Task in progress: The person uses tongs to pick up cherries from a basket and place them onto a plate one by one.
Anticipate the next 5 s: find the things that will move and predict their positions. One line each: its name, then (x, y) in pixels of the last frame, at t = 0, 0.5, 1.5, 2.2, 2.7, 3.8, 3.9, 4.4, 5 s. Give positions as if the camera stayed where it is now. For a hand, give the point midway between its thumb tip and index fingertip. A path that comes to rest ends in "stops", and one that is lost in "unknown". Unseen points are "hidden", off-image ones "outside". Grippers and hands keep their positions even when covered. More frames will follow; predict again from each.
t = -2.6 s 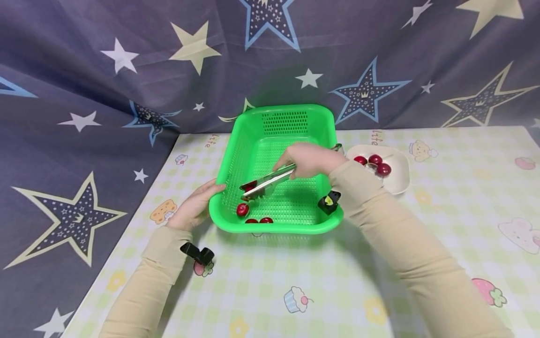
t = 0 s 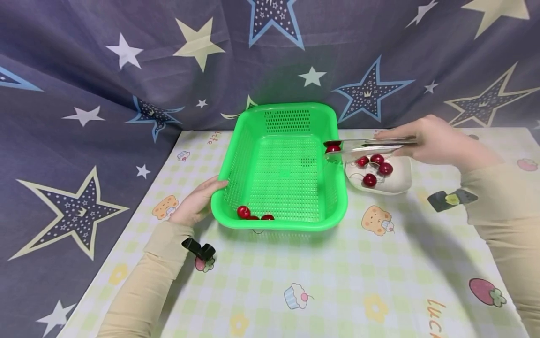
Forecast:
metal tongs: (395, 144) (417, 142) (437, 167) (435, 173) (434, 172) (418, 155) (413, 153) (388, 148) (353, 144)
red cherry: (333, 150) (357, 143) (387, 167) (383, 175) stops
right hand: (375, 148) (401, 143) (428, 165) (417, 173) (417, 172) (402, 154) (397, 154) (369, 150) (339, 147)

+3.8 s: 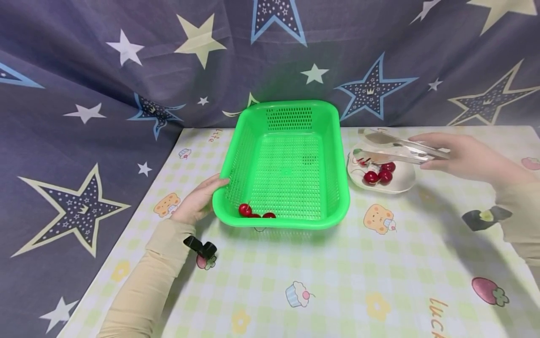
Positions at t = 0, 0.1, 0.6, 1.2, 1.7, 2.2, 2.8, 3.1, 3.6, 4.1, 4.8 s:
metal tongs: (422, 153) (417, 151) (391, 146) (356, 142) (327, 149) (304, 158) (289, 168) (285, 174) (284, 176) stops
right hand: (405, 152) (400, 152) (372, 148) (341, 145) (315, 150) (295, 161) (279, 173) (276, 178) (273, 180) stops

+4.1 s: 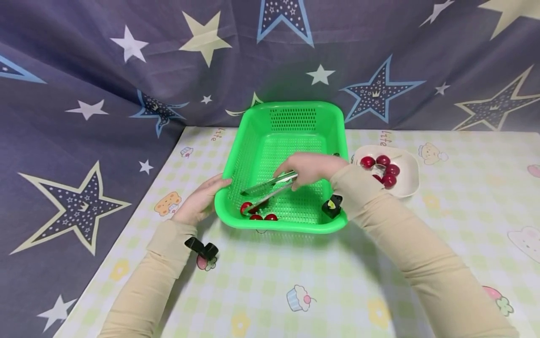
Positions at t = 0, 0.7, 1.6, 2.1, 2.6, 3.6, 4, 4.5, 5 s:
metal tongs: (287, 179) (287, 180) (289, 178) (289, 178) (290, 174) (317, 166) (331, 171) (354, 177) (387, 178)
red cherry: (246, 207) (248, 202) (252, 202) (252, 200) (250, 197) (268, 182) (279, 183) (299, 179) (328, 176)
right hand: (277, 184) (277, 184) (277, 184) (279, 182) (278, 178) (305, 167) (320, 172) (343, 178) (373, 180)

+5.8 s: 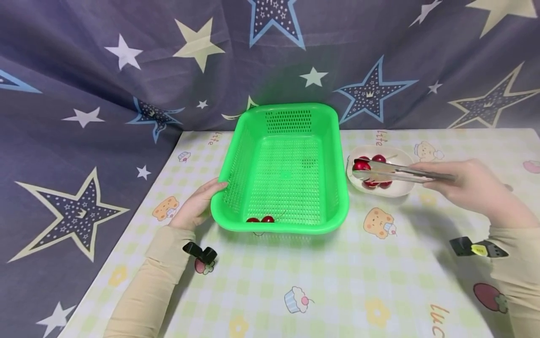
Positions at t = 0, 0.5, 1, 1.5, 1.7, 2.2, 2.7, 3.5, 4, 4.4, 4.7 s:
metal tongs: (417, 176) (431, 176) (434, 174) (429, 169) (424, 166) (416, 166) (414, 163) (420, 159) (413, 140) (407, 135) (396, 131)
red cherry: (361, 169) (374, 166) (379, 163) (372, 163) (368, 163) (361, 168) stops
right hand: (407, 176) (420, 174) (422, 172) (412, 167) (405, 166) (396, 165) (398, 162) (404, 157) (396, 139) (386, 133) (375, 131)

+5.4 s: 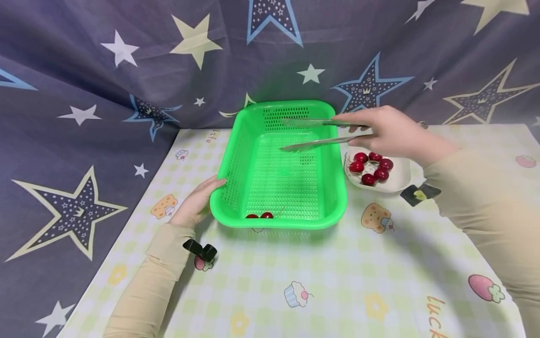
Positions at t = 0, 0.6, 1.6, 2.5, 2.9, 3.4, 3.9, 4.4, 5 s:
metal tongs: (348, 131) (310, 173) (305, 185) (296, 181) (296, 182) (296, 181) (296, 181) (297, 174) (304, 163)
red cherry: (267, 216) (267, 216) (267, 216) (267, 216) (265, 215) (266, 215) (265, 214) (263, 209) (266, 195)
right hand: (333, 133) (297, 174) (295, 190) (286, 188) (286, 187) (287, 185) (286, 185) (287, 180) (295, 168)

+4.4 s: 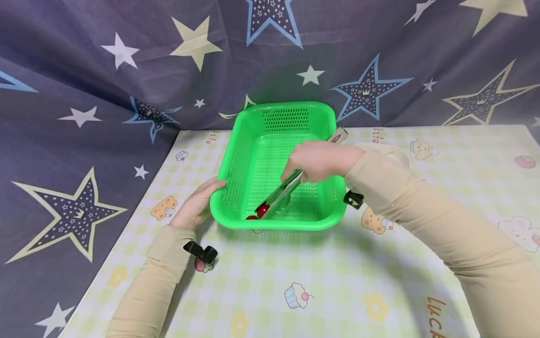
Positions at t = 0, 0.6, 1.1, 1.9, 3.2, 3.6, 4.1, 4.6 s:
metal tongs: (297, 176) (304, 164) (326, 156) (356, 160) (418, 160) (435, 164) (432, 166) (429, 159)
red cherry: (263, 210) (266, 196) (281, 188) (302, 184) (355, 165) (372, 164) (374, 160) (370, 157)
right hand: (287, 181) (295, 169) (311, 163) (340, 165) (402, 161) (415, 165) (410, 162) (408, 159)

